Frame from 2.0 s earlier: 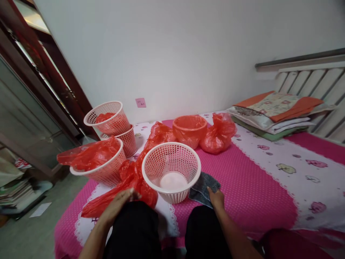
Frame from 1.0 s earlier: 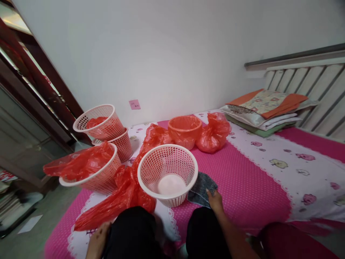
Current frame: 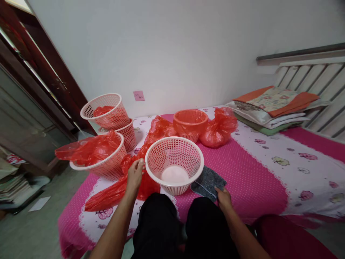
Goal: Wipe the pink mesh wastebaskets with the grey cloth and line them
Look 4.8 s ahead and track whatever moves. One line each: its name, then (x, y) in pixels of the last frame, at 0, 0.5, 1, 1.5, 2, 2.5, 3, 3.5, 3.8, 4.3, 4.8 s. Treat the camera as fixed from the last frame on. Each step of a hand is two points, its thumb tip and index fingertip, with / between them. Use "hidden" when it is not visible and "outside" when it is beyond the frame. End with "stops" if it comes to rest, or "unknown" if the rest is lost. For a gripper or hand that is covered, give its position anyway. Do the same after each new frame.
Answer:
empty pink mesh wastebasket: (174, 165) (179, 171) (187, 180) (189, 184) (190, 182) (186, 179) (189, 179) (191, 184) (190, 182) (191, 177) (192, 177)
grey cloth: (208, 183) (232, 179) (175, 138) (179, 148) (183, 147) (209, 171) (207, 152) (177, 151) (194, 153) (212, 160) (168, 157)
left hand: (143, 158)/(144, 160) (154, 155)/(157, 151) (162, 155)/(166, 155) (164, 159)/(167, 160) (165, 157)/(169, 151) (163, 156)/(168, 150) (164, 156)/(169, 150) (166, 161)/(171, 157) (166, 158)/(170, 151) (169, 150)/(167, 155) unknown
right hand: (214, 185)/(215, 183) (234, 178)/(236, 176) (173, 153)/(170, 143) (171, 154)/(166, 148) (187, 147)/(180, 138) (212, 167)/(213, 158) (219, 154)/(216, 145) (179, 155)/(169, 141) (198, 152)/(194, 138) (218, 159)/(215, 148) (175, 154)/(173, 149)

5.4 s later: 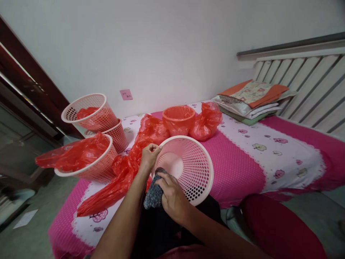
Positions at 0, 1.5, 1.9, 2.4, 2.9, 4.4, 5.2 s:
empty pink mesh wastebasket: (183, 170) (185, 174) (186, 175) (185, 174) (186, 175) (186, 182) (188, 175)
grey cloth: (155, 191) (175, 178) (171, 176) (173, 178) hidden (178, 178) (176, 170)
left hand: (163, 146)/(158, 150) (164, 151)/(167, 147) (165, 152)/(167, 147) (164, 152)/(166, 147) (166, 152)/(169, 148) (158, 177)/(158, 167) (163, 173)/(164, 162)
right hand: (165, 195)/(153, 186) (187, 172)/(178, 166) (170, 182)/(169, 172) (162, 183)/(166, 179) unknown

